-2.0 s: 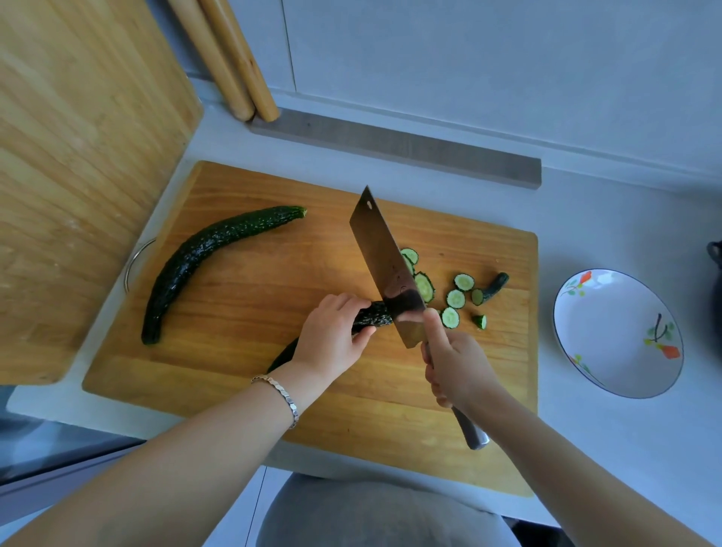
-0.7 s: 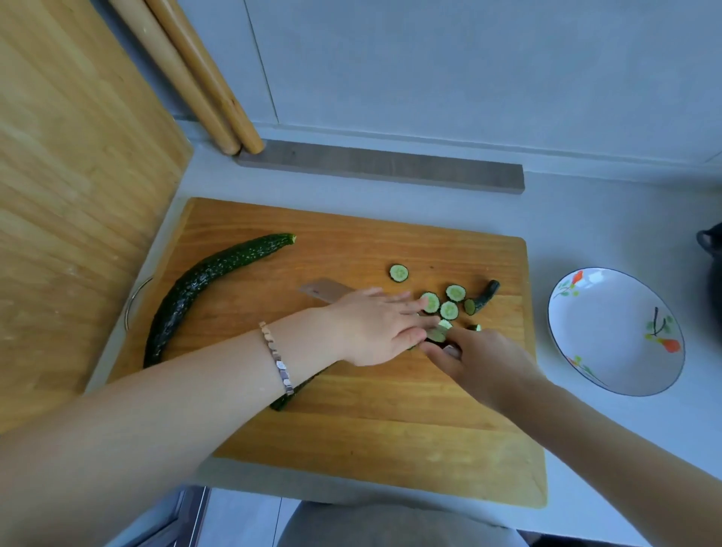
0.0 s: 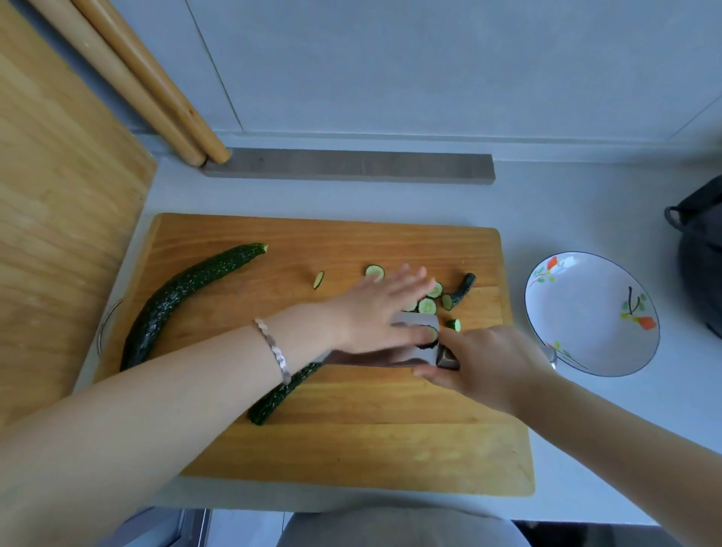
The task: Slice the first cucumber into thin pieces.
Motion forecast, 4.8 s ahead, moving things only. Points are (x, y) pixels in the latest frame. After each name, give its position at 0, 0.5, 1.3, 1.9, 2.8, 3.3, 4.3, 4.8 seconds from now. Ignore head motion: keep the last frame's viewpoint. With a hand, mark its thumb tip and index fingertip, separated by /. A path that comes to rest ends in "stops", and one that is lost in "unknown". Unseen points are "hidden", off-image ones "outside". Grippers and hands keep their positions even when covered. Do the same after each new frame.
steel cleaver: (395, 350) (389, 337) (349, 311) (337, 313) (332, 317) (341, 309) (340, 309) (335, 314)
dark green cucumber: (291, 381) (291, 381) (304, 370) (299, 373) (295, 376) stops
cucumber slices: (420, 314) (391, 314) stops
left hand: (431, 330)/(435, 280) (367, 269)/(376, 236) (340, 362)/(334, 333) (340, 367)/(333, 340) stops
right hand: (409, 378)/(451, 359) (424, 357)/(471, 363) (385, 339)/(406, 386) (366, 342)/(390, 381) (366, 345)/(396, 383) (381, 335)/(402, 381) (382, 334)/(404, 381) (368, 342)/(388, 383)

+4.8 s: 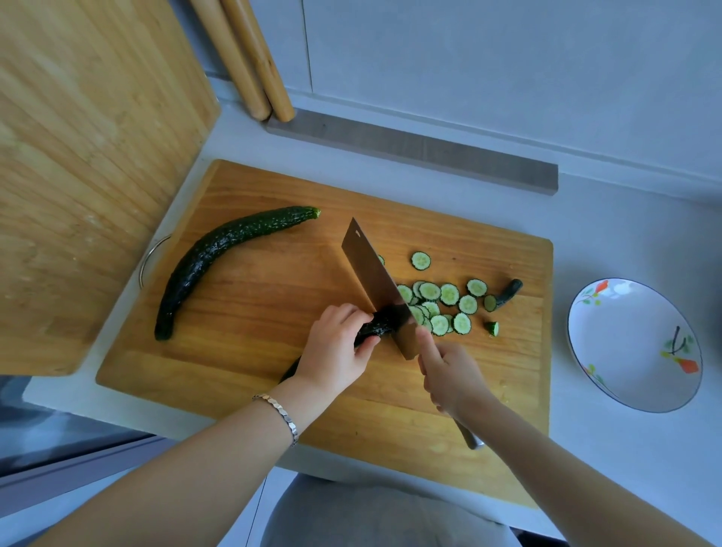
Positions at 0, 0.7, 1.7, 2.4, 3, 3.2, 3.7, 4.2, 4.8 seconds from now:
steel cleaver: (384, 291) (392, 285) (381, 284) (389, 285) (404, 282) (393, 283) (379, 290) (389, 285) (375, 285)
right hand: (412, 325)/(423, 369) (422, 313)/(438, 361) (407, 314)/(421, 358) (420, 316)/(434, 364) (434, 317)/(439, 366) (430, 316)/(441, 367) (406, 317)/(423, 362) (426, 317)/(439, 367) (399, 315)/(417, 359)

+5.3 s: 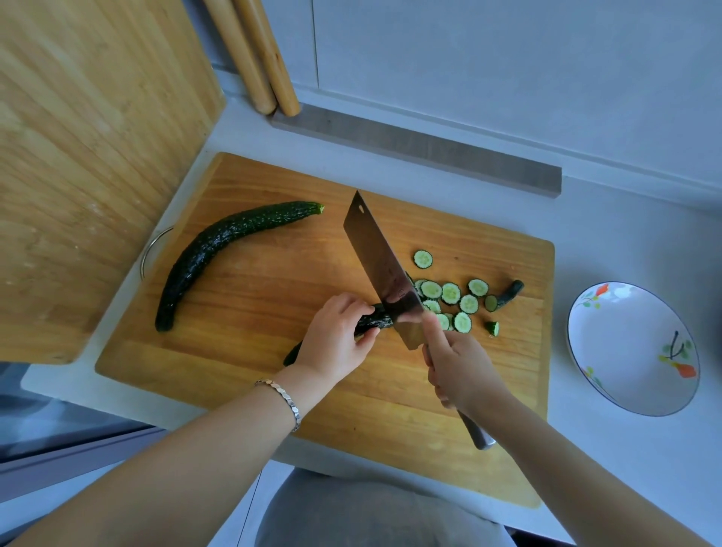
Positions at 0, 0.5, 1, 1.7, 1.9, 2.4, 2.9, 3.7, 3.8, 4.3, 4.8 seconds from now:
steel cleaver: (387, 277) (377, 282) (393, 278) (399, 282) (413, 273) (429, 328) (429, 319) (374, 289) (383, 286) (426, 270) (414, 277)
dark green cucumber: (335, 332) (332, 331) (335, 331) (332, 330) (343, 324) (341, 334) (341, 334) (302, 321) (312, 321) (346, 322) (357, 326)
cucumber slices: (444, 301) (444, 301) (444, 301) (444, 301) (444, 301) (466, 293) (451, 291) stops
left hand: (372, 331)/(368, 315) (374, 332)/(370, 315) (364, 332)/(362, 314) (366, 336)/(364, 315) (377, 300)/(373, 274) (434, 310)/(450, 291) (405, 245)/(413, 219) (326, 322)/(319, 298) (333, 333)/(328, 309) (376, 330)/(377, 306) (386, 333)/(383, 312)
right hand: (420, 311)/(432, 360) (401, 315)/(419, 359) (427, 312)/(437, 363) (426, 310)/(413, 357) (446, 305)/(455, 360) (434, 340)/(480, 351) (467, 345)/(490, 353) (403, 311)/(414, 359) (411, 310)/(419, 359) (458, 304)/(456, 357) (443, 306)/(450, 360)

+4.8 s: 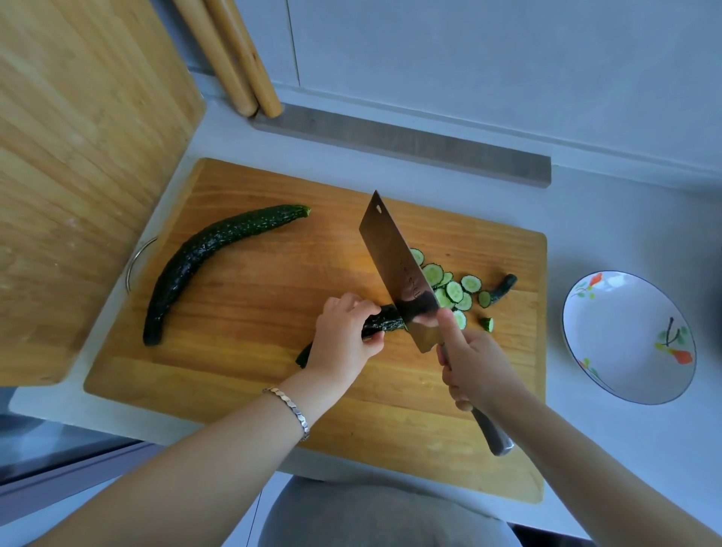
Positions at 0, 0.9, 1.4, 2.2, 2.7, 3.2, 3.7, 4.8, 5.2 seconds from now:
steel cleaver: (404, 279) (401, 278) (398, 281) (389, 279) (392, 283) (395, 278) (385, 283) (376, 288) (396, 283)
right hand: (435, 307)/(445, 362) (429, 308)/(433, 356) (432, 313)/(443, 365) (414, 314)/(423, 360) (427, 315)/(443, 365) (421, 309)/(426, 357) (418, 316)/(435, 362) (403, 316)/(418, 360) (431, 314)/(441, 365)

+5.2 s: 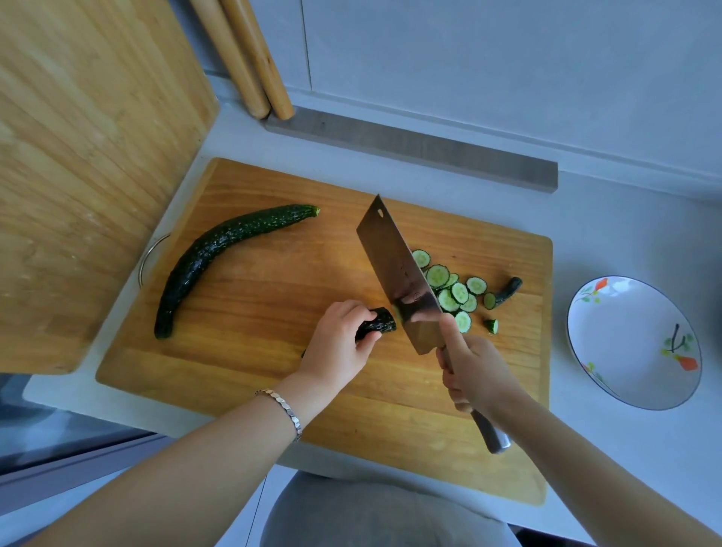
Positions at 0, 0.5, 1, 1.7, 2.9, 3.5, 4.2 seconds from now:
steel cleaver: (403, 282) (382, 290) (400, 285) (408, 283) (410, 284) (387, 286) (386, 286)
right hand: (437, 314)/(446, 363) (410, 322)/(424, 364) (436, 316)/(451, 367) (433, 311)/(432, 358) (442, 315)/(451, 365) (415, 317)/(425, 362) (417, 315)/(433, 363)

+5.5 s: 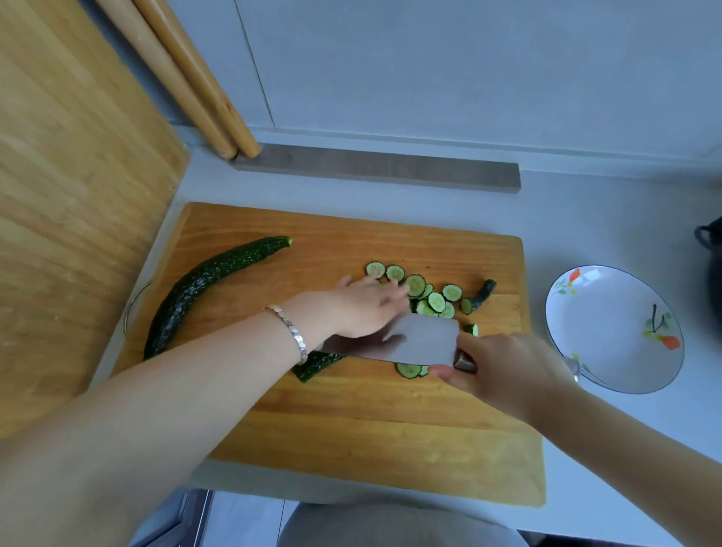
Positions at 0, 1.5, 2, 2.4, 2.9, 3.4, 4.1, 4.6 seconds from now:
steel cleaver: (404, 339) (347, 310) (357, 304) (358, 300) (343, 304) (349, 303) (370, 292) (352, 304)
dark green cucumber: (322, 360) (328, 348) (330, 343) (334, 342) (329, 342) (332, 343) stops
cucumber slices: (422, 298) (377, 310) stops
left hand: (406, 301)/(409, 286) (343, 351)/(336, 337) (347, 342)/(342, 327) (346, 345)/(338, 332) (346, 345)/(342, 332) (346, 346)/(338, 334) (346, 346)/(345, 329) (345, 347)/(345, 332)
right hand: (427, 363)/(471, 359) (381, 333)/(407, 380) (387, 334)/(397, 378) (394, 327)/(412, 374) (370, 332)/(393, 371) (384, 330)/(407, 375) (404, 320)/(423, 367) (381, 328)/(402, 370)

